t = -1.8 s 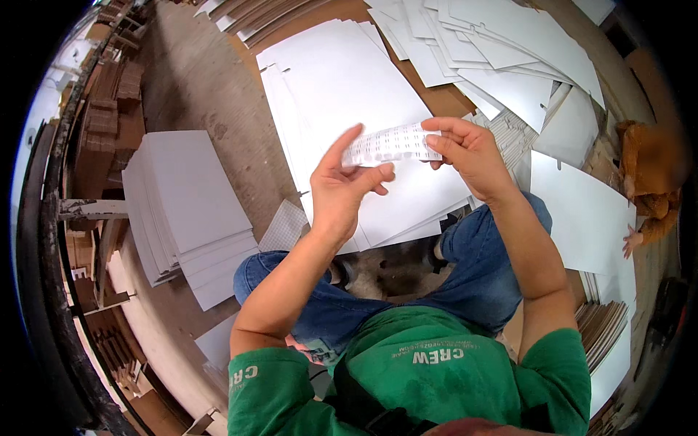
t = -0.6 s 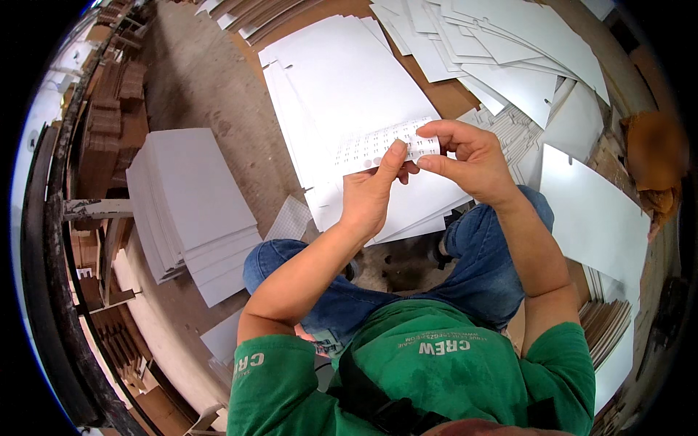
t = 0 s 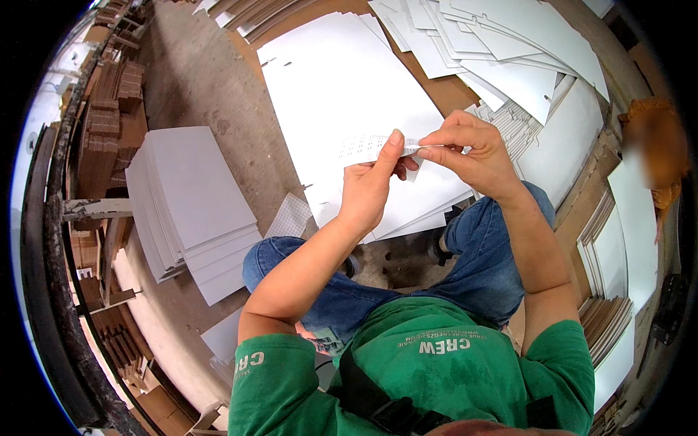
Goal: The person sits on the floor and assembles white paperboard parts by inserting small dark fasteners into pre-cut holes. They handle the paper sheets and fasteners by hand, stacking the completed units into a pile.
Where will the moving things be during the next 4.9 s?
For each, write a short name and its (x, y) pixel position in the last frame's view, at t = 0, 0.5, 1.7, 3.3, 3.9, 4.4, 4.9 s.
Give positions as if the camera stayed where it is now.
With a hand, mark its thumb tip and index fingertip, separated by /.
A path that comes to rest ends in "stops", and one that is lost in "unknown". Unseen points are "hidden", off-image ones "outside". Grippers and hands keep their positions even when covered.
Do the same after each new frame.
white sticker sheet: (374, 148) (372, 154) (354, 160) (341, 124) (338, 132) (284, 126) (297, 40)
white notched panel: (537, 33) (537, 33) (537, 33) (518, 24) (519, 40) (517, 31) (469, 94)
left hand: (398, 135)/(411, 150) (393, 143)/(398, 150) (359, 158)/(367, 163) (330, 120)/(335, 127) (325, 133)/(329, 138) (263, 128)/(283, 127) (318, 44)/(322, 51)
right hand: (428, 155)/(426, 146) (418, 158)/(413, 151) (526, 40)/(525, 44) (454, 12)/(472, 8) (515, 69)/(512, 87) (501, 63)/(502, 69) (468, 130)/(479, 148)

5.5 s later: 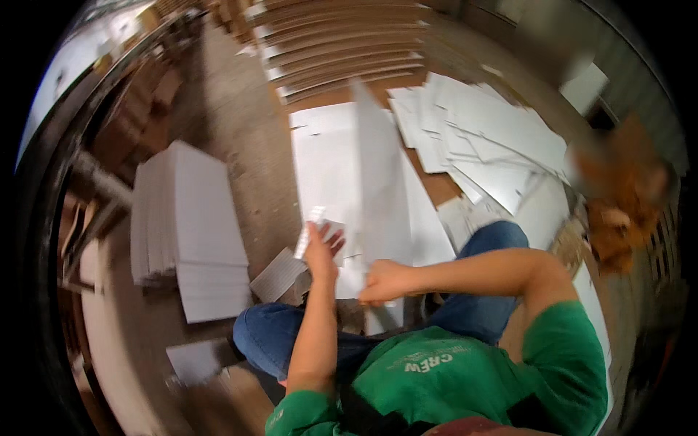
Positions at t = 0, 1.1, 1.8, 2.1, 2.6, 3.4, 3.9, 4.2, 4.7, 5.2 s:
white sticker sheet: (314, 231) (317, 192) (335, 175) (337, 173) (337, 180) (314, 192) (270, 226) (257, 245) (286, 220) (371, 202)
white notched panel: (380, 196) (354, 200) (354, 200) (354, 200) (354, 200) (354, 200) (354, 200) (354, 200) hidden hidden
white notched panel: hidden (517, 122) (475, 126) (477, 125) (479, 124) (473, 129) (470, 159) (433, 160) (369, 208) (369, 208)
left hand: (311, 224)/(323, 225) (316, 177)/(319, 188) (334, 170)/(334, 180) (332, 168)/(334, 178) (327, 176)/(335, 184) (299, 194)/(312, 198) (272, 215)/(289, 214) (260, 231)/(278, 229) (300, 217)/(314, 216) (376, 197)/(386, 202)
right hand: (360, 298)/(376, 302) (507, 161)/(507, 161) (474, 132)/(477, 132) (482, 135)/(488, 141) (482, 146)/(481, 148) (490, 163)/(491, 165) (496, 134)/(495, 135) (431, 139)/(436, 135) (339, 185)/(336, 190) (408, 200)/(397, 194)

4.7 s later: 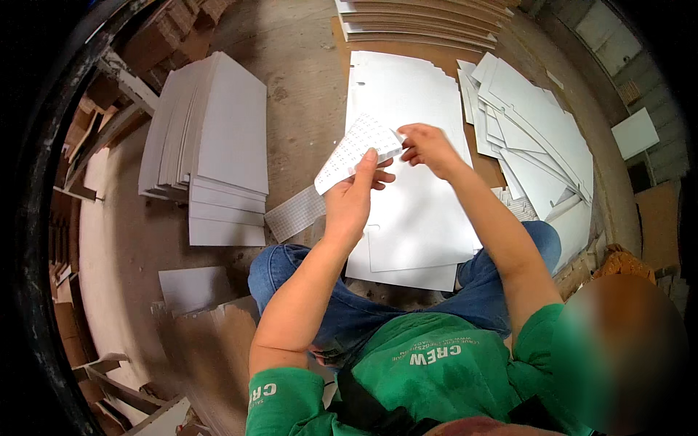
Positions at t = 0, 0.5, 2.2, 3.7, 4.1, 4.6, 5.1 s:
white sticker sheet: (356, 150) (449, 162) (464, 187) (457, 179) (464, 187) stops
left hand: (376, 152)/(387, 156) (457, 159)/(461, 168) (470, 180)/(470, 189) (463, 168)/(462, 181) (463, 165)/(463, 176) stops
right hand: (411, 133)/(403, 138) (485, 175)/(476, 164) (474, 202)/(477, 198) (487, 187)/(491, 187) (529, 178)/(525, 181) (532, 181)/(529, 184) (535, 183)/(532, 185)

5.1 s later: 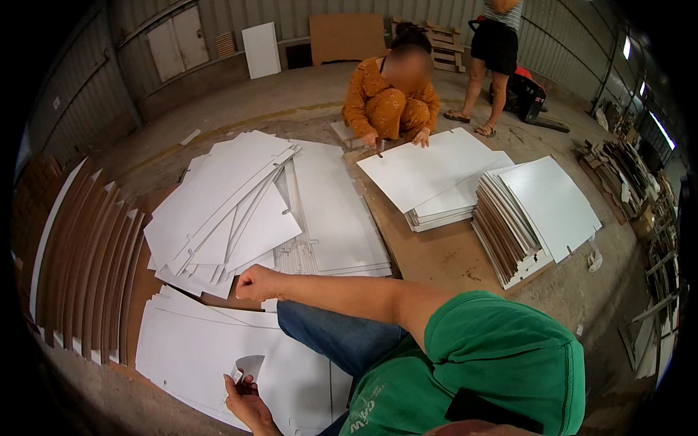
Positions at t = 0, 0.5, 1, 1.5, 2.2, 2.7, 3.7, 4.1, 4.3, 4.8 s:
white sticker sheet: (243, 373) (245, 375) (244, 374) (245, 374) (244, 373) (240, 376) (235, 377) (241, 368) (238, 383) (240, 397)
left hand: (223, 377)/(235, 374) (222, 378)/(234, 374) (222, 378)/(234, 374) (222, 378)/(234, 374) (222, 378)/(233, 374) (221, 380)/(232, 375) (217, 376)/(229, 372) (219, 370)/(231, 367) (217, 382)/(229, 379) (220, 395)/(233, 392)
right hand: (241, 296)/(243, 298) (241, 297)/(243, 298) (242, 298)/(245, 299) (241, 297)/(244, 300) (241, 296)/(245, 300) (238, 300)/(244, 303) (248, 275)/(250, 278) (254, 270)/(255, 273) (248, 280)/(251, 284) (244, 291)/(248, 293)

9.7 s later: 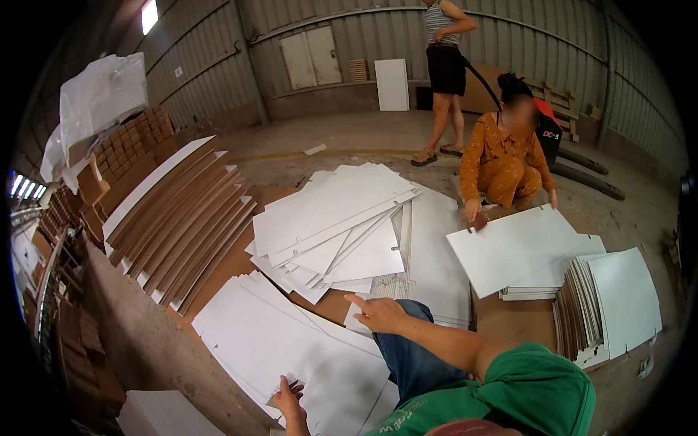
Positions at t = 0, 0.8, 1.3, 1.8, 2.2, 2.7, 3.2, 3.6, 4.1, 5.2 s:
white sticker sheet: (285, 388) (291, 384) (293, 382) (293, 382) (296, 380) (196, 379) (81, 399) (94, 394) (200, 371) (248, 371)
left hand: (282, 376)/(289, 380) (289, 373)/(297, 377) (291, 371)/(298, 375) (292, 372)/(300, 376) (297, 370)/(306, 375) (174, 371)/(179, 367) (72, 387)/(87, 398) (86, 367)/(98, 381) (201, 359)/(208, 364) (252, 364)/(260, 367)

